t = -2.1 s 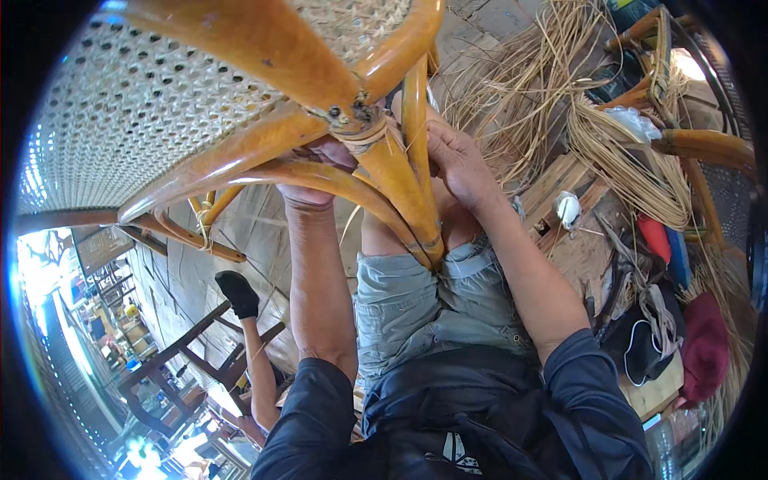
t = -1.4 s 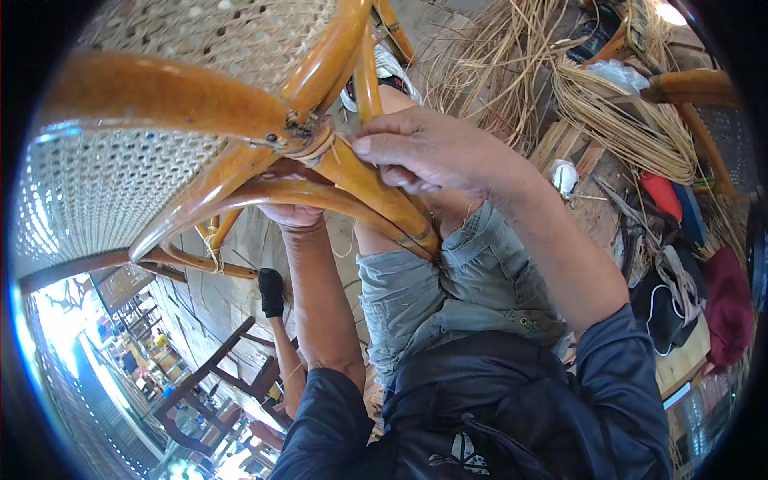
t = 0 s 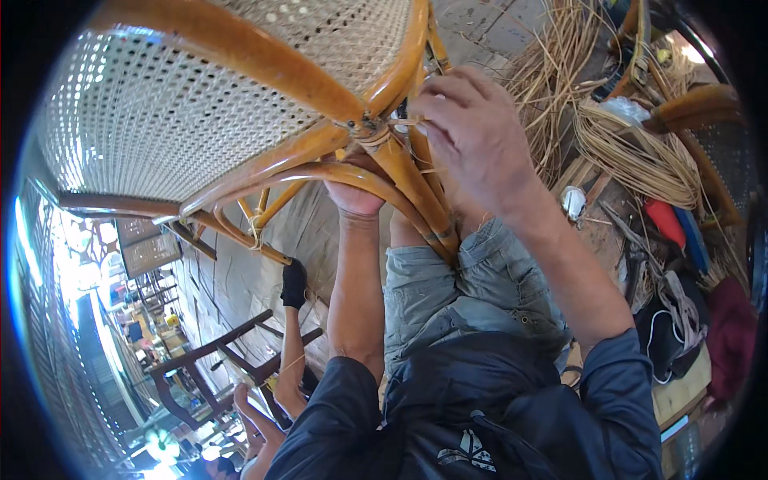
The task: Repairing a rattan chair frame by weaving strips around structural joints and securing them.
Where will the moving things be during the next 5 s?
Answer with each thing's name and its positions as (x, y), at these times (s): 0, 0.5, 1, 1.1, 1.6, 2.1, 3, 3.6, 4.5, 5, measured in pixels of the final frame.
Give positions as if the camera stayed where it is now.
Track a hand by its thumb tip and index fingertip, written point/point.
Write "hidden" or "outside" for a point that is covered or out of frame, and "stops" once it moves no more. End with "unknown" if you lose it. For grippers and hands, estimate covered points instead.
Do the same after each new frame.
rattan chair with woven cane panels: (306, 132) (316, 139) (318, 137) (320, 136) (317, 133) (318, 129) (318, 121) (302, 128) (321, 134) (327, 134)
thin rattan binding strip: (402, 122) (383, 136) (404, 118) (405, 119) (369, 133) (450, 132) stops
thin glue applicator stick: hidden hidden hidden hidden hidden hidden (578, 224) (578, 226) (423, 157) (398, 162)
left hand: (317, 146)/(358, 116) (314, 147)/(373, 115) (319, 144)/(377, 116) (319, 143)/(378, 117) (316, 153)/(363, 124) (319, 149)/(364, 118) (320, 146)/(365, 115) (313, 152)/(357, 123) (323, 144)/(366, 113) (320, 146)/(375, 117)
right hand: (429, 123)/(419, 105) (410, 137)/(389, 126) (416, 138)/(407, 121) (426, 135)/(419, 117) (389, 163)/(375, 143) (587, 231)/(593, 229) (580, 239)/(582, 232) (587, 241)/(585, 235) (456, 191)/(450, 182) (426, 199)/(428, 186)

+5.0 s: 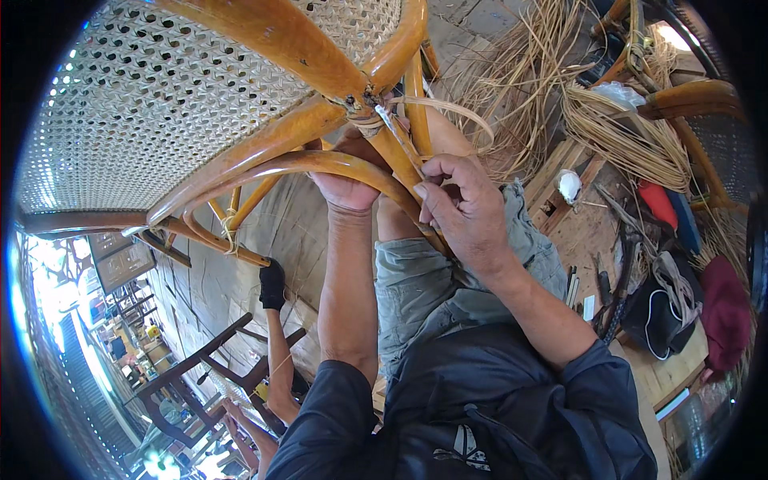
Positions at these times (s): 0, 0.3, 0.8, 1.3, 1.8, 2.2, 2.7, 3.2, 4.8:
rattan chair with woven cane panels: (306, 118) (304, 117) (303, 118) (300, 110) (288, 124) (264, 105) (267, 79) (252, 125) (255, 127)
thin rattan binding strip: (456, 108) (456, 108) (456, 108) (456, 108) (417, 97) (399, 114) (318, 185) (460, 172) (570, 95)
thin glue applicator stick: (402, 144) (403, 148) (392, 163) (587, 210) (597, 214) (607, 219) (607, 219) hidden hidden
left hand: (297, 132)/(363, 96) (297, 130)/(364, 93) (298, 129)/(364, 96) (292, 135)/(362, 94) (287, 142)/(348, 106) (359, 137)/(318, 125) (319, 126)/(309, 125) (343, 122)/(334, 118) (369, 122)/(359, 105)
right hand: (426, 187)/(428, 172) (422, 191)/(427, 179) (412, 201)/(413, 190) (588, 226)/(591, 214) (446, 103)/(434, 132) (422, 139)/(427, 157) (346, 243)/(353, 215) (569, 200)/(581, 233) unknown

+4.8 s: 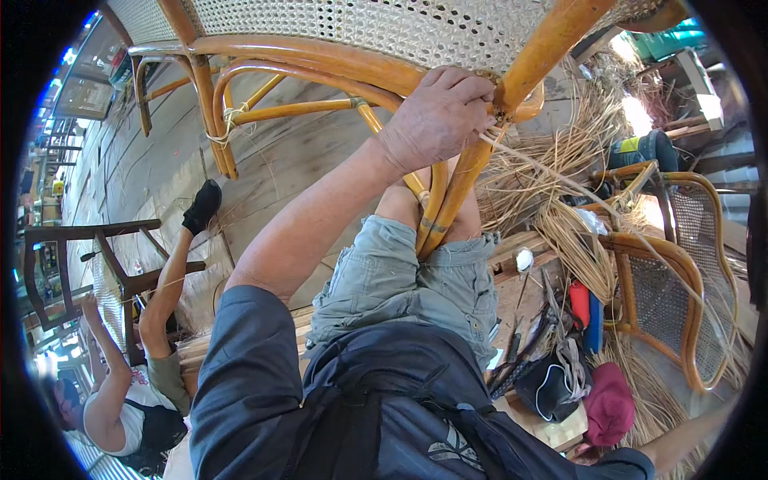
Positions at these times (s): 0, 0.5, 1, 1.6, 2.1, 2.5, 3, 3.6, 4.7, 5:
rattan chair with woven cane panels: (402, 66) (408, 74) (416, 77) (413, 80) (427, 85) (425, 74) (429, 70) (433, 58) (515, 82) (498, 92)
thin rattan binding strip: (588, 194) (435, 112) (346, 155) (416, 189) (434, 164) (404, 159) (383, 178) (401, 171) (498, 134) (481, 151)
left hand: (475, 131)/(480, 118) (419, 110)/(407, 104) (363, 92)/(356, 90) (445, 137)/(450, 131) (439, 102)/(437, 99) (426, 94)/(424, 89) (416, 71)/(433, 75) (432, 72)/(446, 74) (430, 81)/(441, 82) (414, 83)/(424, 84)

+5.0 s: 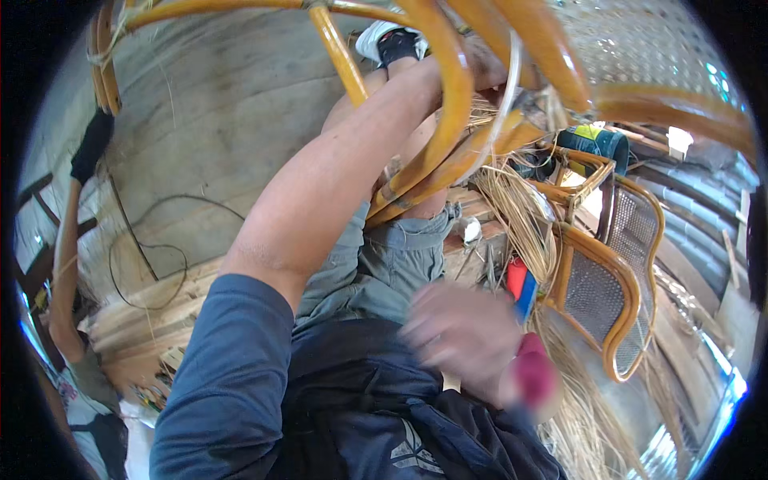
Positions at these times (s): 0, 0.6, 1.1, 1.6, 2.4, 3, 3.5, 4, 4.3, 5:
rattan chair with woven cane panels: (534, 54) outside outside outside outside outside outside outside outside outside
thin rattan binding strip: (498, 120) (304, 174) (402, 239) (360, 302) (472, 332) stops
hammer with black wrapped grip: hidden hidden hidden hidden hidden (497, 303) (535, 229) (526, 251) (514, 300) (532, 406)
grey cloth strap: hidden hidden hidden hidden hidden (509, 325) (560, 208) (530, 299) (538, 282) (555, 340)
left hand: outside (419, 9)/(419, 16) (417, 34)/(413, 37) (418, 30)/(411, 32) unknown
right hand: (448, 332)/(432, 327) (419, 338)/(412, 322) (530, 111)/(551, 108) (515, 96)/(539, 96) (544, 239)/(538, 230) (487, 314)/(497, 306) (530, 273)/(526, 226) (535, 248)/(523, 235) (516, 296)/(513, 293) (550, 406)/(551, 389)

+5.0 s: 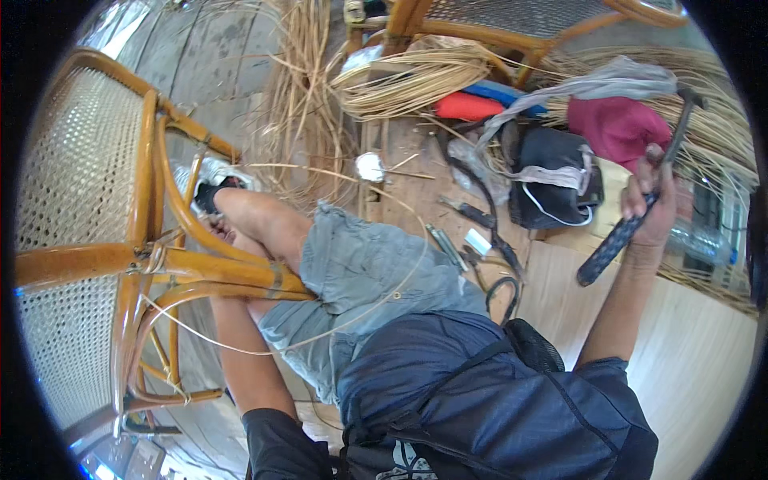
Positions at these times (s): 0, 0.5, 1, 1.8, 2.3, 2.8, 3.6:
rattan chair with woven cane panels: (126, 264) (122, 253) (124, 263) (122, 270) (121, 273) (119, 268) (132, 285)
hammer with black wrapped grip: (648, 192) (536, 234) (522, 206) (466, 250) (463, 251) (474, 251) (272, 242)
grey cloth strap: (564, 94) (524, 145) (475, 172) stops
right hand: (667, 164)/(644, 143) (561, 208)/(510, 249) (511, 192)/(525, 177) (451, 238)/(460, 227) (438, 225)/(438, 219) (470, 249)/(480, 238) (273, 275)/(274, 280)

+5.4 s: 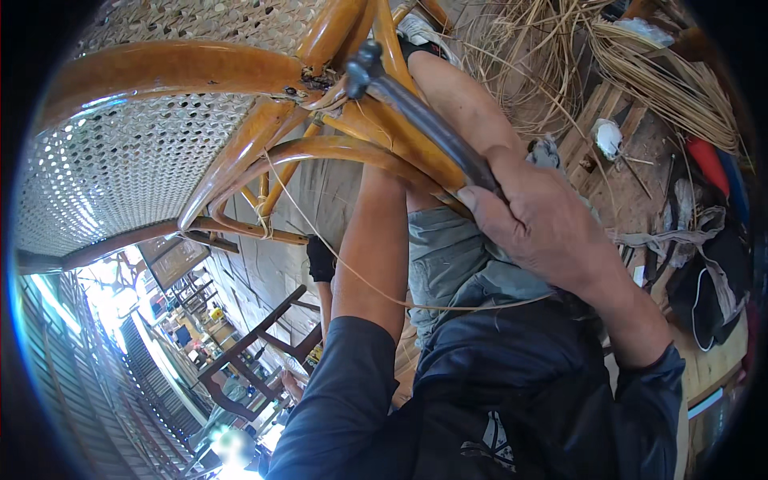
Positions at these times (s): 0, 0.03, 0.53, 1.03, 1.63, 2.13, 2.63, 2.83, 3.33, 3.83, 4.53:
rattan chair with woven cane panels: (258, 114) (258, 114) (271, 109) (281, 104) (289, 116) (285, 118) (277, 127) (279, 121) (278, 118) (273, 101) (245, 119)
hammer with black wrapped grip: (474, 168) (477, 167) (495, 148) (476, 158) (518, 117) (490, 139) (494, 131) (474, 141) (488, 137) (484, 134) (507, 121)
left hand: (410, 78)/(408, 81) (410, 77)/(408, 79) (412, 78)/(406, 79) (401, 73)/(394, 74) (405, 71)/(419, 62) (424, 81)/(439, 78) (384, 76)/(413, 82) (383, 75)/(409, 80) (380, 71)/(401, 72) (380, 69)/(399, 73) (380, 67)/(394, 72)
right hand: (512, 158)/(505, 145) (509, 159)/(503, 148) (475, 187)/(477, 168) (505, 178)/(493, 146) (510, 134)/(505, 136) (490, 152)/(498, 151) (484, 167)/(490, 156) (481, 165)/(487, 150) (460, 178)/(468, 154) (471, 149)/(482, 161) (482, 111)/(475, 146)

